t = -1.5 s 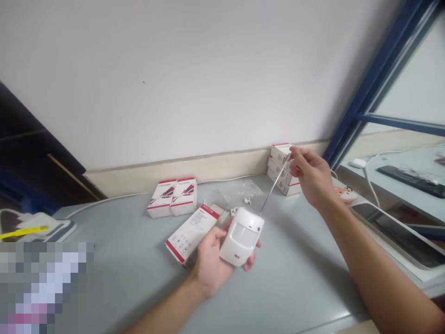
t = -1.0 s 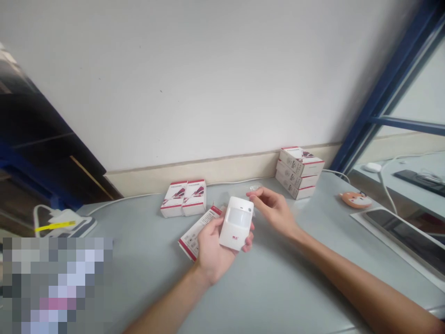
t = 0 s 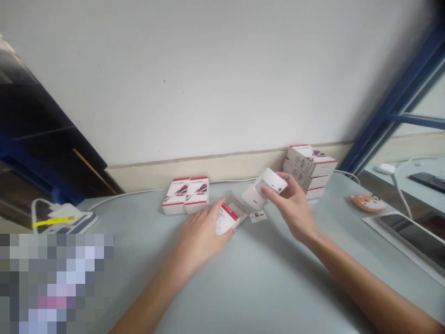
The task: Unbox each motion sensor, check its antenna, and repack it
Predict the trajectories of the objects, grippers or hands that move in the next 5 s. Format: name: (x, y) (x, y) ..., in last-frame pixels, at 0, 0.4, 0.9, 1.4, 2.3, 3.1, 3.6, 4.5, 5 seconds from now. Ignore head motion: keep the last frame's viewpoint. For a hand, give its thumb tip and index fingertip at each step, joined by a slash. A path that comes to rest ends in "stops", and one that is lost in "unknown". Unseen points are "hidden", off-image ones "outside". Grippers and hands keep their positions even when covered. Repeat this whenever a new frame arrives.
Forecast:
white motion sensor: (264, 189) (263, 187) (280, 187) (254, 213) (282, 180) (267, 209) (255, 221) (260, 225) (263, 224)
red and white sensor box: (224, 220) (231, 214) (203, 225) (193, 225) (198, 227) stops
clear plastic bag: (263, 194) (263, 194) (263, 194) (263, 194) (258, 192) (259, 191) (253, 196) (253, 196) (266, 205)
left hand: (230, 228)/(226, 203) (233, 218)/(235, 190) (220, 226)/(229, 208) (230, 220)/(240, 221) (247, 193)/(251, 190) (242, 184)/(236, 185) (238, 205)/(235, 203) (258, 228)/(240, 211) (261, 243)/(256, 214)
right hand: (264, 185)/(272, 179) (266, 185)/(275, 178) (282, 173)/(278, 179) (248, 206)/(255, 203) (292, 168)/(285, 167) (261, 187)/(268, 199) (252, 205)/(254, 192) (271, 239)/(263, 220) (272, 237)/(269, 225)

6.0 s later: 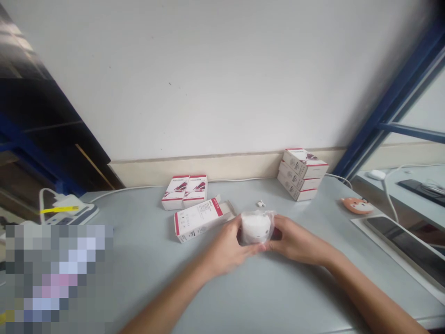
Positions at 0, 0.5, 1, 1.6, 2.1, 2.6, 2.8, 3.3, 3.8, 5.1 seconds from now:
white motion sensor: (256, 228) (231, 203) (225, 201) (249, 194) (243, 224) (241, 226) (235, 244) (227, 242) (227, 233) (237, 219)
clear plastic bag: (258, 225) (236, 204) (230, 202) (252, 194) (246, 222) (242, 226) (234, 245) (226, 247) (228, 237) (236, 219)
left hand: (269, 250)/(260, 221) (223, 195)/(229, 192) (227, 198)/(226, 187) (245, 217)/(228, 188) (258, 232)/(251, 208) (260, 234)/(251, 212) (254, 224)/(250, 210) (240, 210)/(246, 239) (228, 198)/(232, 206) (225, 201)/(231, 216)
right hand: (260, 245)/(254, 233) (254, 200)/(254, 202) (249, 203)/(250, 189) (271, 190)/(279, 195) (257, 221)/(247, 214) (249, 215)/(258, 222) (250, 212)/(256, 221) (248, 216)/(250, 225) (228, 283)/(229, 204) (241, 227)/(223, 222)

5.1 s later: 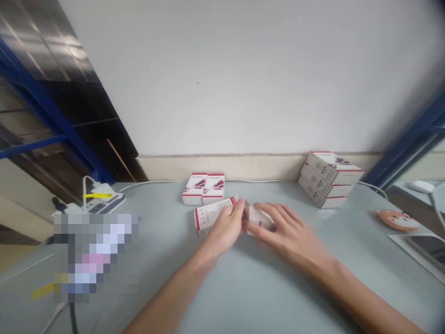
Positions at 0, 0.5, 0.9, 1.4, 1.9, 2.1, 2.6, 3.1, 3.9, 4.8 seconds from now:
white motion sensor: (259, 219) (267, 206) (269, 208) (273, 224) (268, 222) (267, 222) (268, 212) (256, 202) hidden hidden
red and white sensor box: (213, 216) (223, 214) (238, 215) (247, 221) (241, 216) (240, 217) (242, 213) (246, 210) (252, 217) (251, 212)
clear plastic bag: (257, 219) (267, 206) (269, 208) (273, 224) (270, 222) (269, 222) (273, 212) hidden hidden hidden
small accessory packet: (281, 212) (281, 212) (281, 212) (281, 212) (281, 212) (281, 212) (281, 212) (281, 212) (281, 212) (254, 192)
left hand: (247, 199)/(252, 215) (241, 225)/(241, 199) (250, 228)/(260, 199) (255, 233)/(269, 202) (251, 230)/(263, 200) (248, 230)/(263, 204) (253, 230)/(258, 194) (256, 218)/(249, 190) (253, 221)/(243, 209) (260, 217)/(237, 185)
right hand: (262, 228)/(244, 221) (262, 215)/(258, 206) (264, 218)/(256, 207) (272, 230)/(266, 216) (276, 237)/(264, 217) (269, 236)/(261, 215) (275, 224)/(269, 196) (290, 224)/(264, 208) (294, 200)/(285, 189) (269, 197)/(260, 197)

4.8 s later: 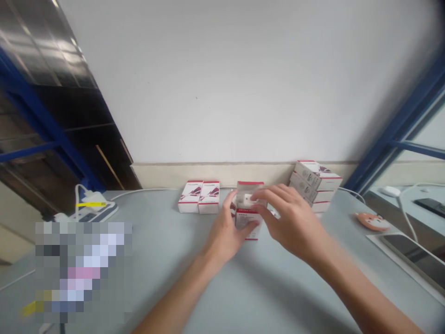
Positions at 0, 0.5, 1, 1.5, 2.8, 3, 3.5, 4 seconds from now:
small white plastic mount: (273, 213) (273, 213) (273, 213) (277, 205) hidden hidden hidden hidden
left hand: (255, 223)/(233, 193) (255, 225)/(236, 193) (251, 220)/(240, 193) (249, 219)/(243, 199) (249, 219)/(243, 199) (249, 218)/(244, 197) (246, 215)/(250, 200) (244, 216)/(237, 196)
right hand: (263, 204)/(255, 204) (258, 203)/(249, 208) (257, 187)/(249, 189) (272, 207)/(271, 204) (262, 209)/(248, 202) (260, 204)/(254, 191) (256, 207)/(258, 205) (259, 208)/(251, 203)

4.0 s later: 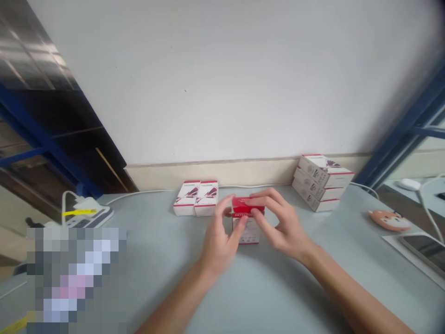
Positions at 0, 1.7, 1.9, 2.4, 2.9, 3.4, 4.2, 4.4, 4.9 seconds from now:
red and white sensor box: (247, 221) (186, 185) (187, 185) (183, 186) stops
red and white sensor box: (325, 170) (325, 170) (325, 170) (325, 170) (325, 170) (322, 168) (255, 219) (264, 219) (284, 238)
left hand: (242, 220)/(234, 199) (177, 191)/(175, 189) (179, 193)/(177, 190) unknown
right hand: (258, 212)/(248, 207) (185, 207)/(169, 200) (183, 208)/(171, 201) (179, 207)/(169, 200) (210, 205)/(196, 195) (319, 176)/(328, 165) (273, 216)/(260, 203) (276, 218)/(269, 198) (298, 210)/(289, 227)

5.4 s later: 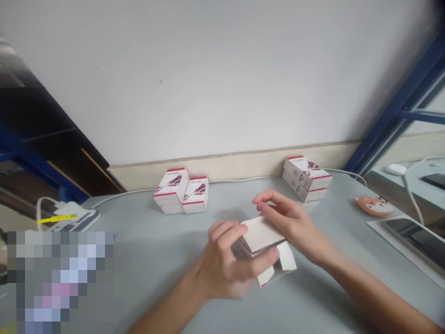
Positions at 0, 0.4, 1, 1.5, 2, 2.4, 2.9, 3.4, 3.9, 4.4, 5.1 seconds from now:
red and white sensor box: (268, 248) (248, 230) (245, 221) (239, 217) (242, 210) (231, 213) (216, 213) (235, 230) (228, 234) (230, 230) (232, 244)
white motion sensor in plastic bag: hidden (250, 231) (250, 216) (251, 212) (252, 208) (255, 203) (279, 181) (272, 192) (269, 196) (275, 198) (262, 203)
left hand: (252, 260)/(271, 255) (249, 241)/(247, 228) (246, 236)/(240, 221) (233, 227)/(248, 225) (233, 219)/(249, 208) (229, 218)/(235, 200) (215, 199)/(203, 184) (234, 211)/(225, 192) (229, 214)/(231, 199) (230, 211)/(226, 193) (235, 219)/(237, 208)
right hand: (258, 203)/(256, 208) (271, 210)/(261, 200) (279, 199)/(265, 200) (258, 211)/(252, 208) (265, 202)/(264, 208) (275, 199)/(275, 203) (295, 174)/(290, 176) (289, 179)/(286, 184) (288, 181)/(285, 187) (290, 183)/(290, 186) (278, 188)/(277, 195)

